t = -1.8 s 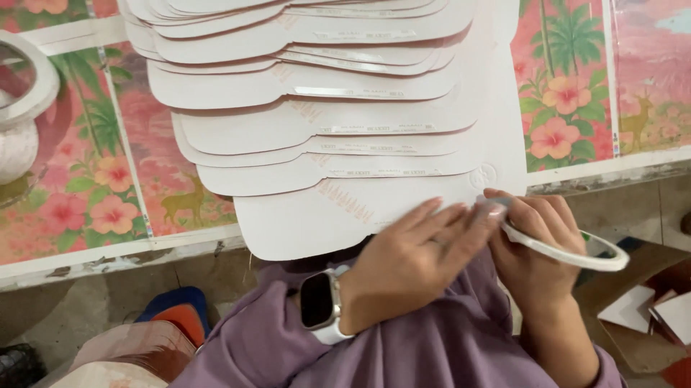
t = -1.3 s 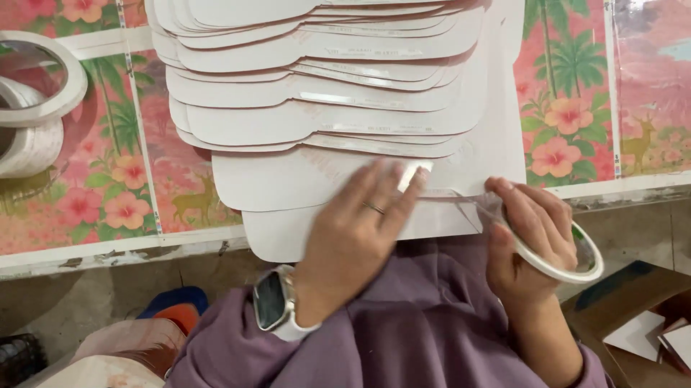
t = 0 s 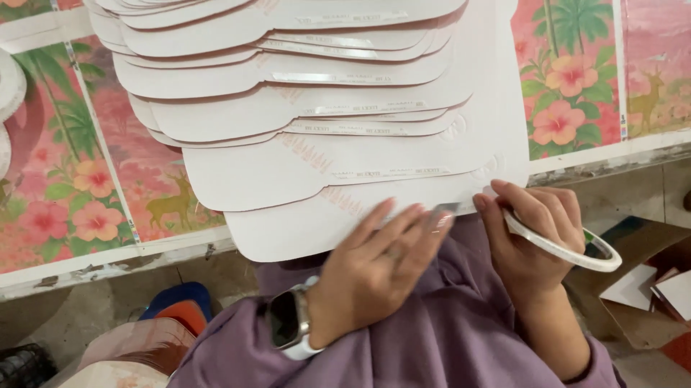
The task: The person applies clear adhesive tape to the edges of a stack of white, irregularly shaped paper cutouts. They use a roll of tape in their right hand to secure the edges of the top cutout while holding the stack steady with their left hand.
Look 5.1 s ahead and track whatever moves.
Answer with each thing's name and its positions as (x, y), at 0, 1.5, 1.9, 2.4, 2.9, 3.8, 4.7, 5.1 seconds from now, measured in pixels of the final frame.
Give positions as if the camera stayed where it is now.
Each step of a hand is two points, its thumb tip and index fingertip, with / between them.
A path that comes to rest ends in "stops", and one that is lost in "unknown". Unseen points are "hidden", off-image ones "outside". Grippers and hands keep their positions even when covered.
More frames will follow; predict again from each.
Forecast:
thin white tape roll: (563, 239) (546, 244) (530, 231) (565, 240) (580, 244) (518, 244) (554, 263) (524, 278)
small metal cutter blade: (445, 211) (373, 214) (347, 217) (375, 215) (516, 193) (354, 229) (435, 203) (420, 185)
stack of white paper cutouts: (335, 119) (321, 112) (310, 99) (315, 98) (319, 104) (320, 112) (325, 111) (327, 116)
left hand: (422, 252)/(445, 222) (353, 234)/(370, 223) (331, 239)/(341, 224) (352, 247)/(372, 226) (475, 232)/(514, 205) (335, 256)/(351, 238) (417, 232)/(439, 208) (433, 237)/(425, 188)
right hand: (484, 190)/(499, 186) (462, 209)/(464, 188) (470, 210)/(465, 190) (492, 191)/(506, 177) (509, 191)/(516, 200) (443, 219)/(439, 199) (484, 205)/(493, 205) (456, 226)/(460, 216)

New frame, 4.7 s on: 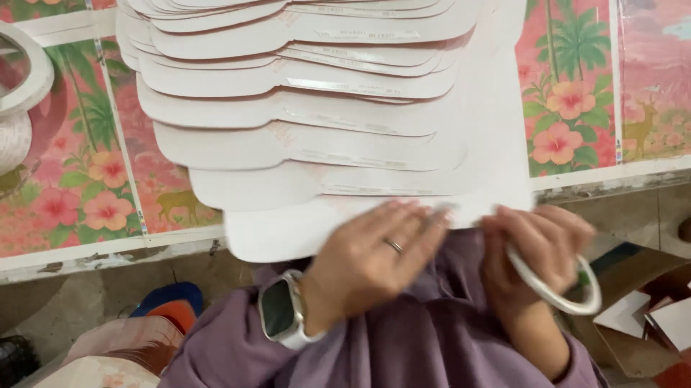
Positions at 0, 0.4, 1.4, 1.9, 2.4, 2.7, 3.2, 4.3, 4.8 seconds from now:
thin white tape roll: (554, 277) (525, 289) (550, 263) (551, 247) (545, 256) (521, 257) (556, 257) (545, 218) (565, 237)
small metal cutter blade: (444, 211) (429, 195) (468, 212) (411, 159) (375, 216) (382, 227) (478, 213) (347, 193) (389, 191)
stack of white paper cutouts: (345, 119) (344, 123) (344, 124) (343, 112) (342, 118) (343, 120) (345, 120) (335, 106) (322, 33)
left hand: (424, 238)/(447, 216) (438, 246)/(434, 198) (446, 257)/(467, 223) (394, 192)/(416, 165) (356, 240)/(369, 218) (363, 250)/(380, 239) (451, 252)/(477, 226) (337, 214)/(348, 192) (372, 206)/(394, 197)
right hand: (489, 218)/(498, 218) (461, 236)/(465, 227) (494, 207)/(495, 209) (503, 247)/(492, 198) (474, 235)/(472, 212) (449, 227)/(458, 196) (500, 204)/(495, 202) (456, 201)/(465, 174) (466, 208)/(467, 184)

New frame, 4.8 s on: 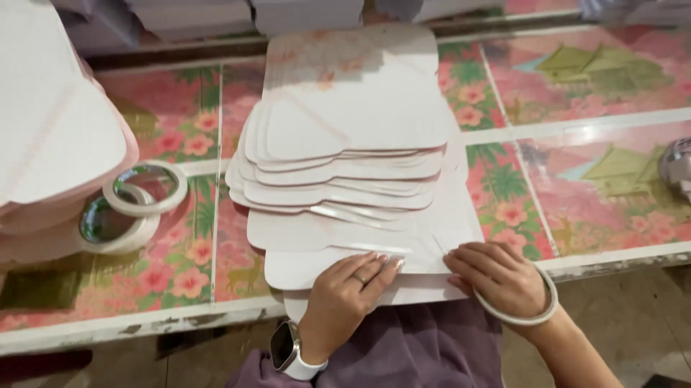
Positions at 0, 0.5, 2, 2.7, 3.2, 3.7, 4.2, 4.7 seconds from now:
thin white tape roll: (516, 292) (518, 295) (472, 316) (493, 313) (515, 321) (481, 333) (524, 334) (477, 334)
small metal cutter blade: (395, 260) (394, 261) (376, 236) (370, 267) (433, 277) (383, 282) (388, 293) (394, 291)
stack of white paper cutouts: (354, 172) (363, 172) (359, 193) (360, 198) (361, 204) (367, 209) (358, 210) (372, 211)
left hand: (384, 272)/(398, 262) (381, 277)/(394, 263) (363, 264)/(379, 235) (355, 285)/(373, 270) (440, 312)/(437, 278) (373, 304)/(383, 286) (379, 306)/(390, 298) (380, 309)/(396, 296)
right hand: (449, 277)/(446, 259) (468, 272)/(454, 263) (422, 280)/(405, 264) (444, 266)/(446, 262) (472, 279)/(473, 271) (433, 302)/(430, 309) (476, 295)/(481, 294) (426, 295)/(425, 288)

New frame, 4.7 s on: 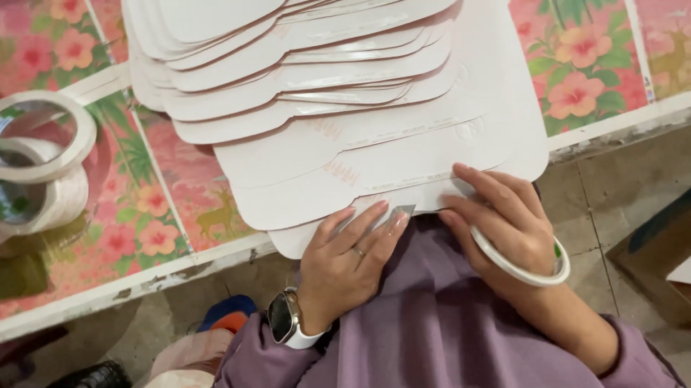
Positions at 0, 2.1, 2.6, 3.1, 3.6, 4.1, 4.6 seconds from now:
thin white tape roll: (521, 251) (596, 228) (575, 228) (552, 229) (526, 230) (579, 214) (595, 220)
small metal cutter blade: (402, 213) (425, 223) (457, 174) (432, 194) (403, 218) (495, 182) (445, 166)
stack of white paper cutouts: (351, 102) (337, 59) (314, 56) (344, 70) (330, 113) (329, 100) (326, 88)
left hand: (386, 240)/(405, 221) (420, 254)/(439, 225) (432, 172)/(454, 164) (459, 219)/(459, 178) (374, 250)/(401, 226) (457, 225)/(488, 193) (437, 194)/(449, 167)
right hand: (447, 207)/(445, 198) (512, 179)/(528, 183) unknown

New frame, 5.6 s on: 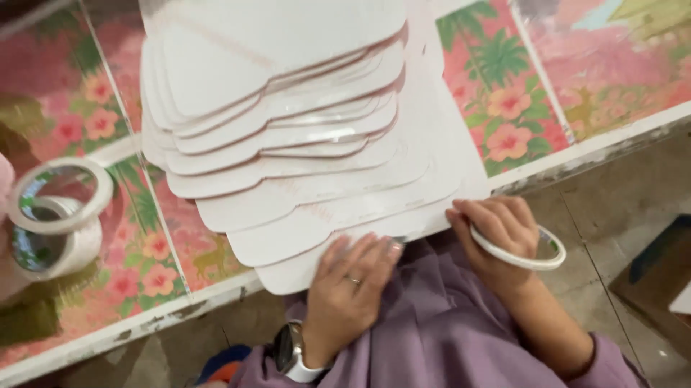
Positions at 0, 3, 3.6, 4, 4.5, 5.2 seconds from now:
thin white tape roll: (518, 244) (551, 185) (633, 125) (619, 127) (690, 148) (499, 259)
small metal cutter blade: (396, 244) (270, 242) (412, 179) (374, 187) (441, 193) (369, 256)
stack of white paper cutouts: (308, 129) (288, 114) (285, 95) (258, 104) (310, 128) (329, 156)
left hand: (379, 269)/(396, 249) (322, 254)/(275, 226) (417, 213)/(413, 182) (368, 208)/(375, 190) (436, 233)/(443, 198) (360, 280)/(366, 259)
right hand: (452, 211)/(459, 209) (508, 137)/(510, 123) (579, 85)/(589, 58) (557, 106)/(569, 66) (630, 109)/(640, 95) (430, 241)/(421, 218)

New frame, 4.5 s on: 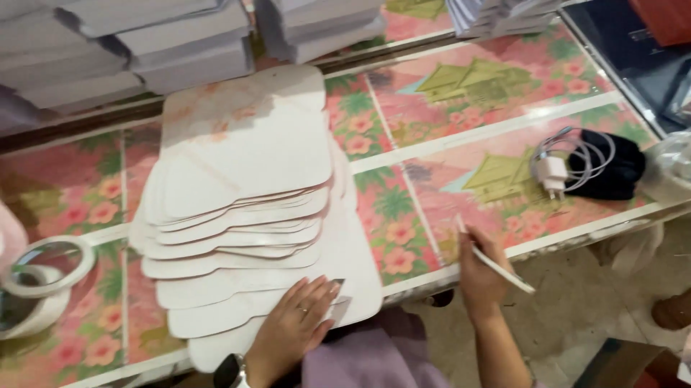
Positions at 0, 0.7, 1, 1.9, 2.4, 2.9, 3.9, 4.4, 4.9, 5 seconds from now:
thin white tape roll: (501, 268) (363, 338) (397, 335) (378, 323) (371, 339) (395, 334) (371, 379) (405, 343) (420, 332) (414, 335)
small metal cutter blade: (336, 285) (270, 329) (279, 322) (306, 281) (271, 312) (277, 325) (328, 303) hidden hidden hidden
stack of white paper cutouts: (254, 226) (221, 266) (224, 263) (239, 250) (222, 264) (230, 263) (229, 244) (190, 257) stops
left hand: (331, 317)/(334, 288) (260, 350)/(265, 330) (261, 344)/(277, 326) (297, 296)/(305, 283) (265, 339)/(272, 318) (269, 343)/(274, 329) (324, 344)/(323, 304) unknown
right hand: (465, 238)/(471, 230) (322, 322)/(318, 303) (350, 309)/(353, 292) (350, 311)/(351, 282) (332, 322)/(329, 308) (354, 305)/(360, 298) (332, 342)/(330, 336) (373, 304)/(374, 294) (389, 301)/(391, 289) (377, 300)/(378, 288)

